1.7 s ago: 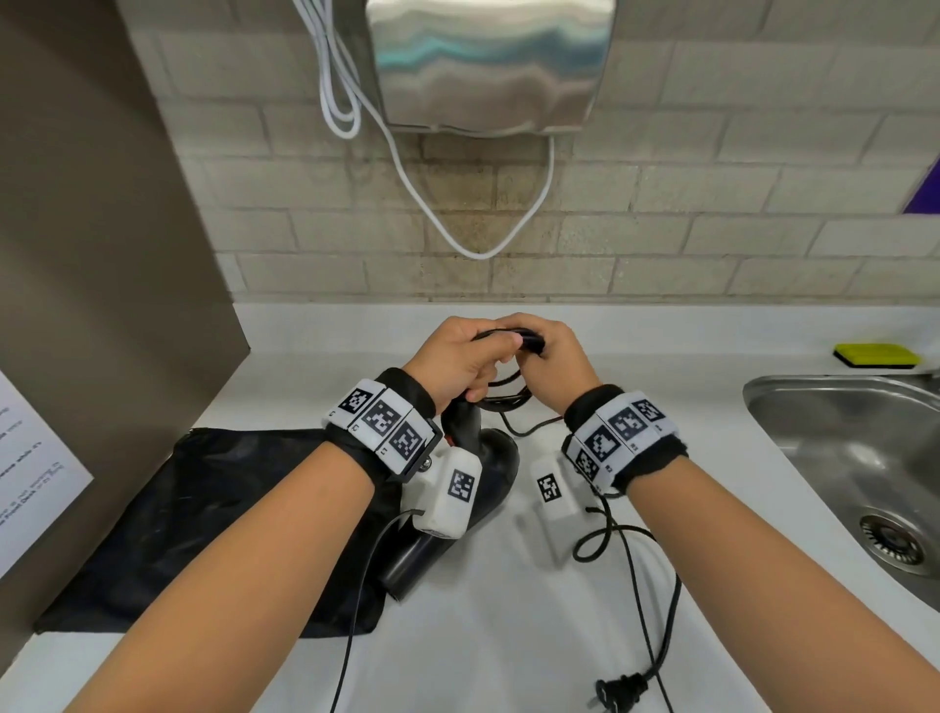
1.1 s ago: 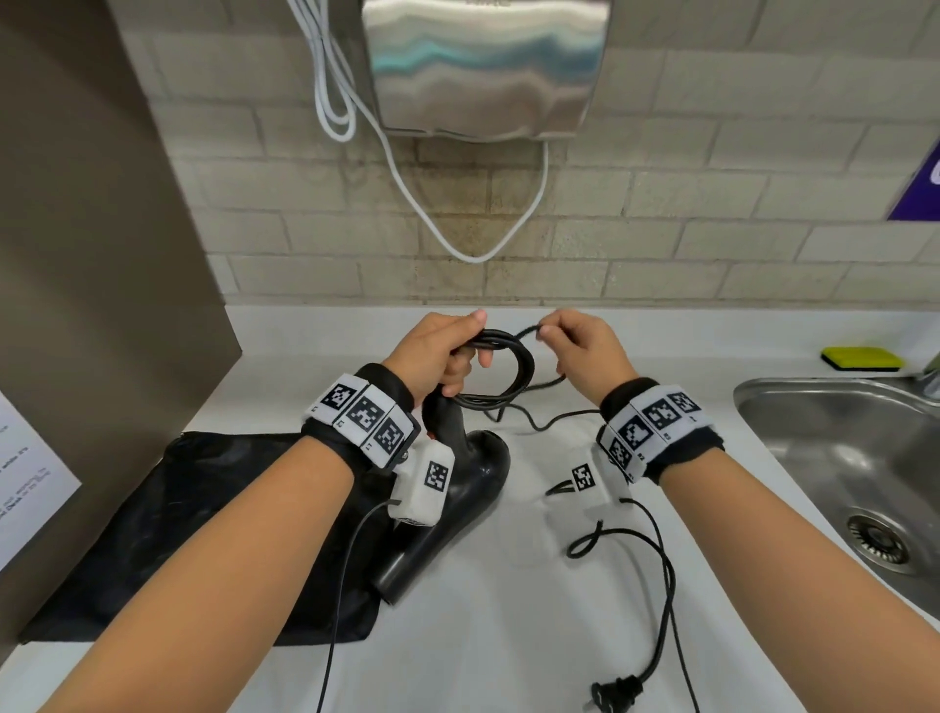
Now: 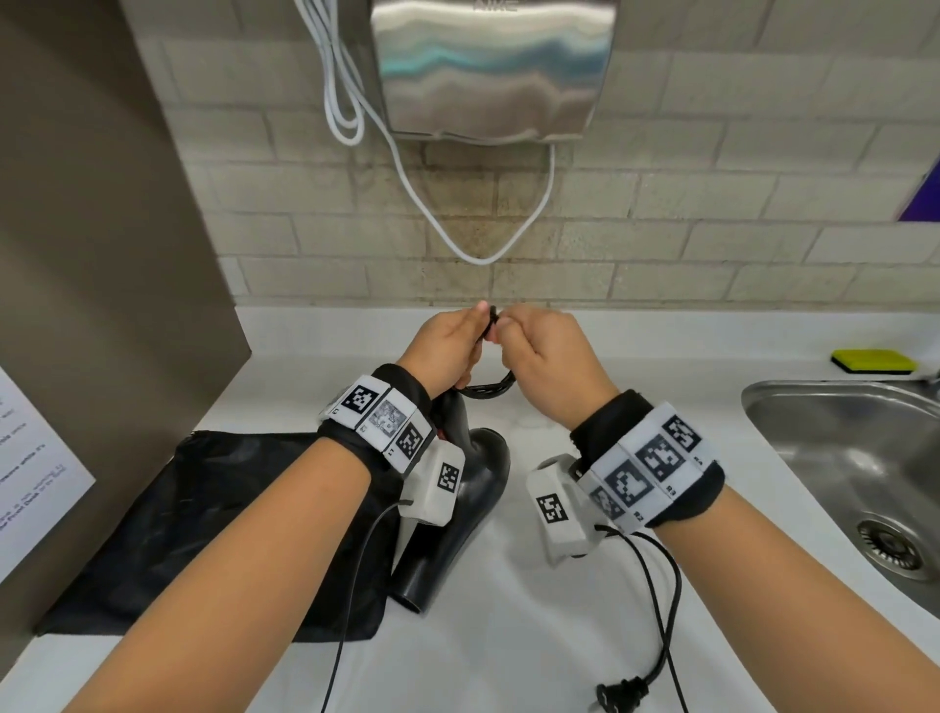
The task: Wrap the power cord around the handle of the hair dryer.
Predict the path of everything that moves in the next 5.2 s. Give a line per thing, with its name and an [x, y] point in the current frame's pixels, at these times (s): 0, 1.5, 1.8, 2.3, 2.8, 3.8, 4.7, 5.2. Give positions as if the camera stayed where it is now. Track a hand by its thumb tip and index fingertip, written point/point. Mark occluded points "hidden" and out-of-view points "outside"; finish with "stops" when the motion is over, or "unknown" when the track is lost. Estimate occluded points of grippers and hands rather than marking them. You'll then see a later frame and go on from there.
black power cord: [493, 379] [507, 356] [503, 363] [521, 366] [516, 341] [519, 346] [519, 348] [522, 354]
left hand: [481, 299]/[485, 342] [488, 300]/[495, 339] [492, 307]/[496, 343] [506, 321]/[504, 355] [496, 316]/[498, 300] [499, 319]/[511, 322] [497, 317]/[512, 327] [503, 319]/[519, 330]
right hand: [501, 315]/[498, 351] [513, 318]/[495, 309] [511, 336]/[498, 324] [558, 333]/[544, 330] [532, 291]/[526, 291] [570, 282]/[561, 274] [517, 445]/[514, 448] [553, 462]/[570, 466]

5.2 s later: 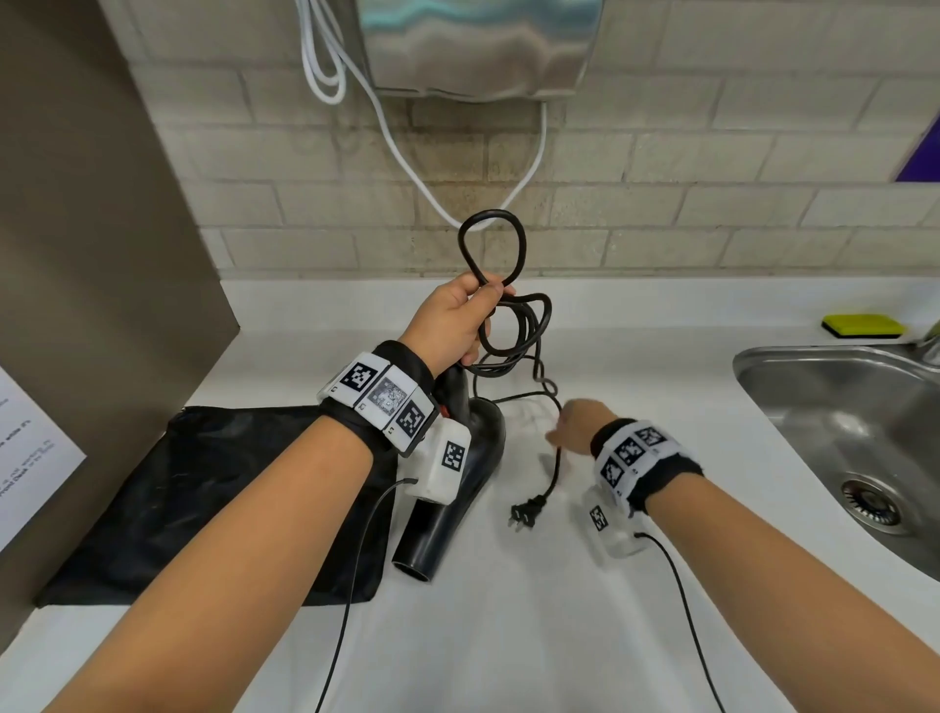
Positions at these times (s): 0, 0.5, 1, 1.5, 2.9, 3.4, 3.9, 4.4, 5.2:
black power cord: [514, 320] [521, 332] [521, 328] [545, 327] [501, 332] [496, 334] [490, 333] [498, 329] [487, 329]
left hand: [494, 283]/[511, 294] [505, 286]/[523, 299] [495, 282]/[516, 287] [506, 277]/[514, 302] [451, 270]/[465, 289] [460, 270]/[465, 297] [433, 267]/[437, 303] [454, 267]/[456, 304] [427, 266]/[436, 301]
right hand: [547, 429]/[563, 433] [538, 497]/[554, 494] [518, 395]/[510, 397] [517, 326]/[533, 314] [519, 381]/[503, 359] [481, 361]/[469, 367] [556, 440]/[557, 440] [477, 353]/[470, 325] [550, 390]/[550, 392]

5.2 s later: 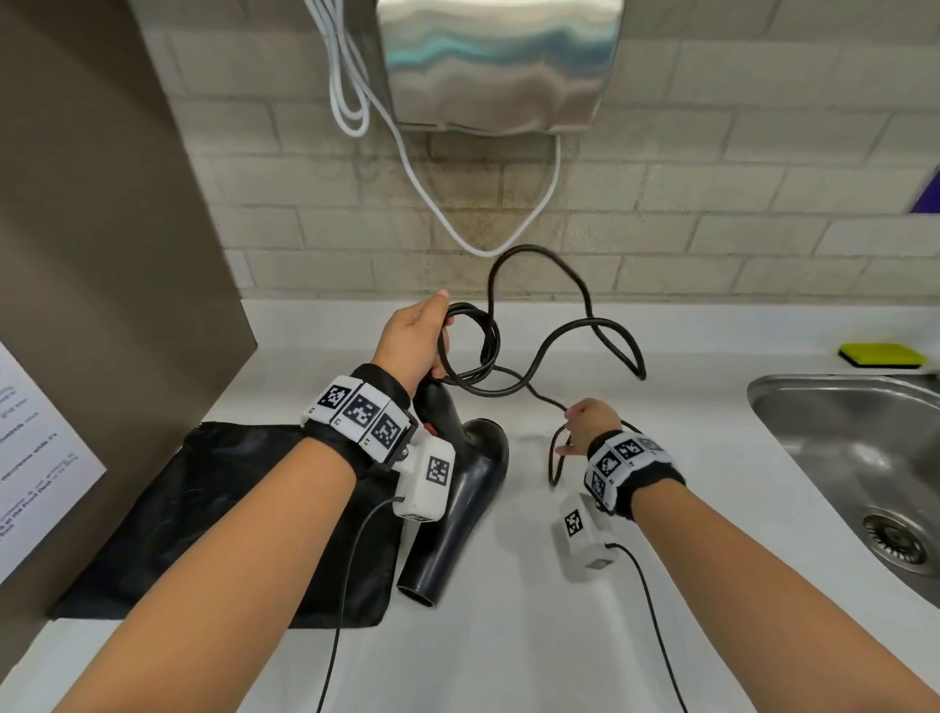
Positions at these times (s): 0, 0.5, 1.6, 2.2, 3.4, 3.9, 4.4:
black power cord: [499, 353] [501, 354] [495, 341] [489, 341] [501, 364] stops
left hand: [443, 291]/[450, 326] [460, 293]/[464, 330] [457, 291]/[462, 330] [462, 293]/[464, 329] [485, 293]/[482, 338] [503, 330]/[494, 342] [474, 322]/[478, 335]
right hand: [562, 415]/[561, 417] [509, 375]/[498, 328] [553, 387]/[555, 381] [493, 387]/[473, 361] [529, 362]/[516, 361] [559, 384]/[519, 357] [527, 320]/[514, 331]

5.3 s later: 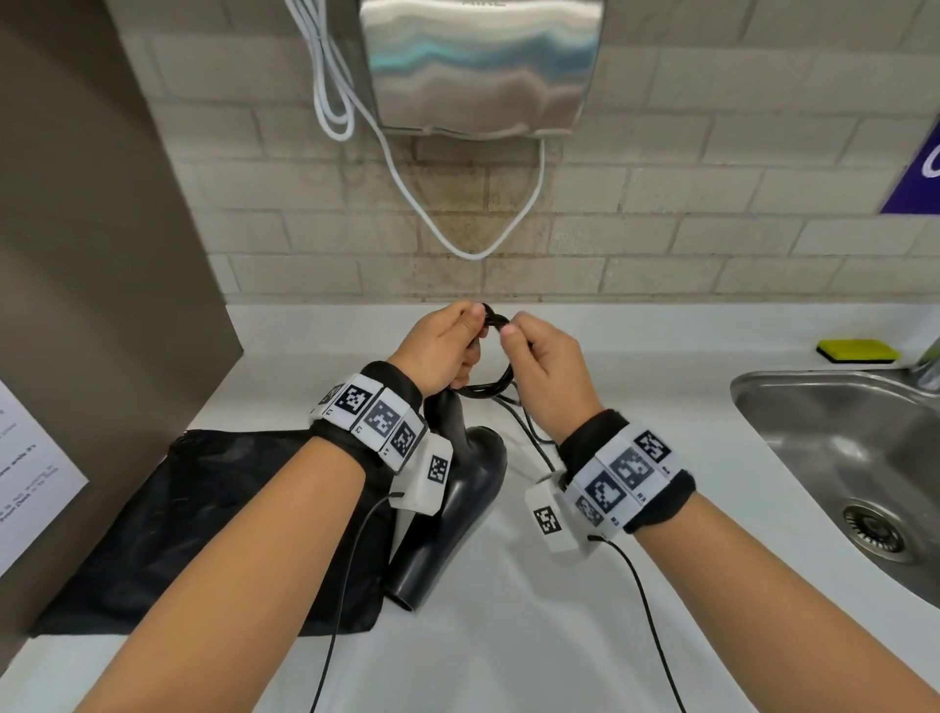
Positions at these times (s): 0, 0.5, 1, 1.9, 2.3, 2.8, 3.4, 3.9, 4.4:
black hair dryer: [457, 497] [458, 497] [465, 511] [478, 530] [477, 528] [478, 527] [469, 516] [461, 505] [453, 501]
black power cord: [493, 375] [496, 371] [527, 377] [571, 400] [568, 388] [563, 377] [547, 367] [496, 355] [492, 349]
left hand: [479, 300]/[480, 336] [496, 309]/[482, 343] [506, 311]/[500, 343] [556, 326]/[554, 365] [545, 319]/[548, 361] [548, 320]/[547, 363] [519, 307]/[513, 346] [441, 290]/[444, 322] [435, 295]/[435, 325]
right hand: [502, 325]/[514, 360] [494, 362]/[501, 383] [575, 377]/[577, 364] [608, 495]/[610, 476] [569, 400]/[584, 383] [534, 383]/[578, 372] [530, 370]/[559, 342] [542, 426]/[526, 392] [597, 462]/[596, 463]

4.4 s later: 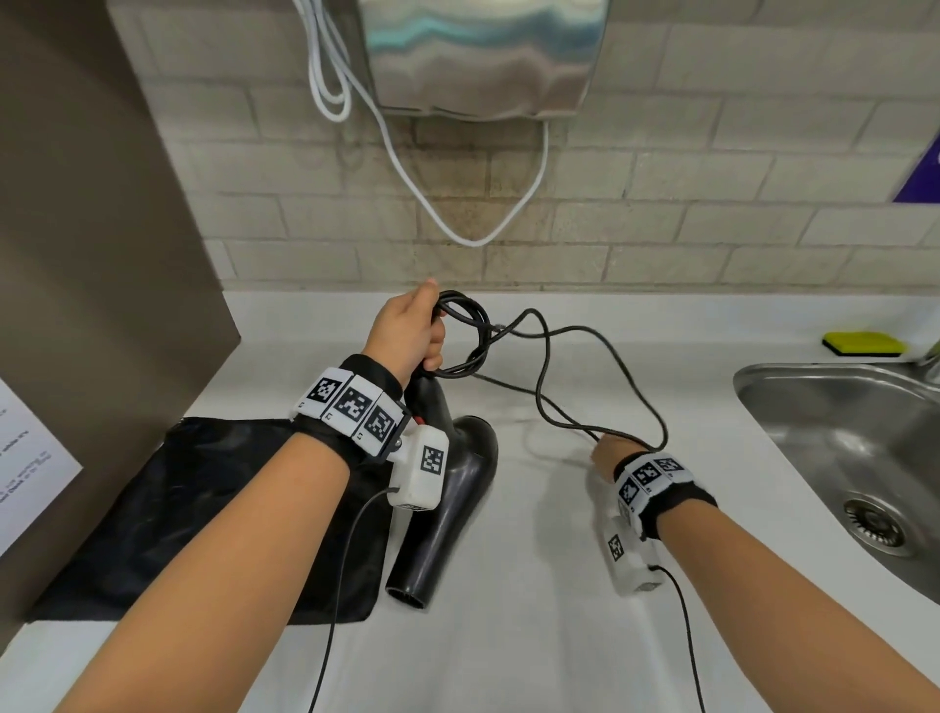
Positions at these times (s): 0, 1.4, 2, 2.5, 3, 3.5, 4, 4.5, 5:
black power cord: [492, 338] [505, 343] [510, 327] [511, 331] [472, 347] [508, 361] [509, 370] stops
left hand: [433, 282]/[433, 313] [461, 285]/[468, 315] [456, 279]/[464, 312] [475, 284]/[484, 316] [412, 282]/[430, 306] [482, 291]/[487, 324] [489, 293]/[492, 332] [513, 319]/[505, 349] [503, 314]/[501, 343]
right hand: [596, 454]/[596, 455] [517, 351]/[541, 341] [487, 357]/[513, 324] [517, 365]/[516, 319] [565, 435]/[536, 435] [527, 324]/[502, 324] [491, 388]/[470, 350] [476, 405]/[471, 373] [510, 355]/[505, 341]

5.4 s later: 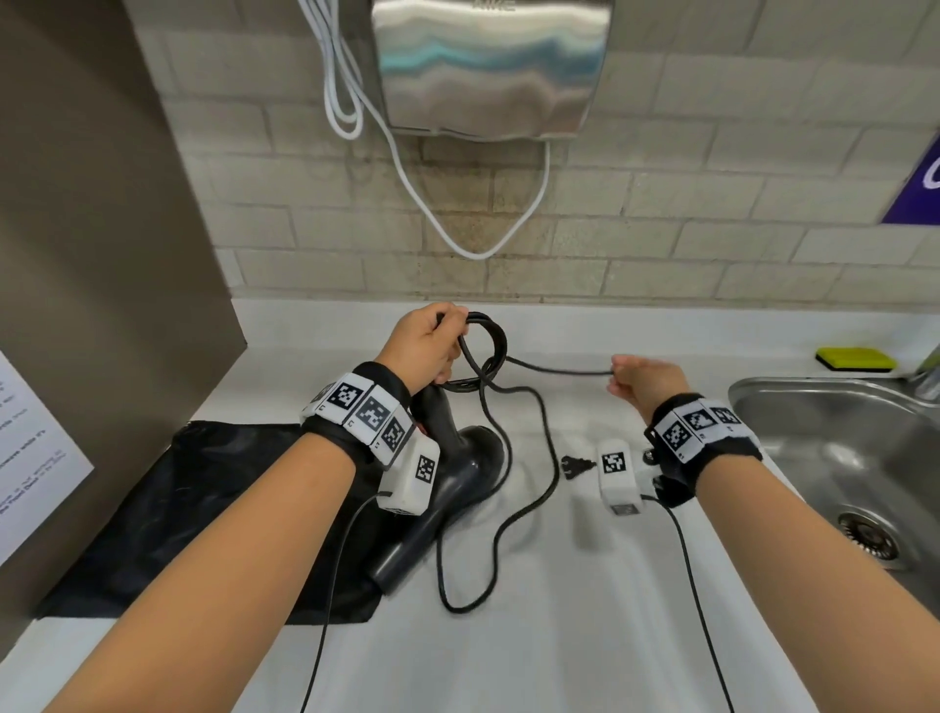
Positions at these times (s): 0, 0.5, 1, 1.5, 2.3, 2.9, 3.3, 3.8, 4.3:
black power cord: [491, 370] [500, 373] [504, 379] [494, 367] [501, 367] [515, 360] [498, 362] [512, 370] [493, 366]
left hand: [461, 308]/[463, 336] [478, 312]/[481, 337] [472, 316]/[480, 343] [449, 307]/[460, 334] [471, 304]/[479, 333] [499, 319]/[507, 344] [469, 305]/[477, 333] [508, 323]/[507, 349] [467, 310]/[469, 340]
right hand: [613, 371]/[609, 361] [536, 410]/[546, 400] [588, 383]/[578, 390] [620, 450]/[618, 460] [517, 345]/[522, 348] [511, 339]/[531, 309] [513, 350]/[530, 339] [511, 337]/[537, 329] [544, 347]/[535, 349]

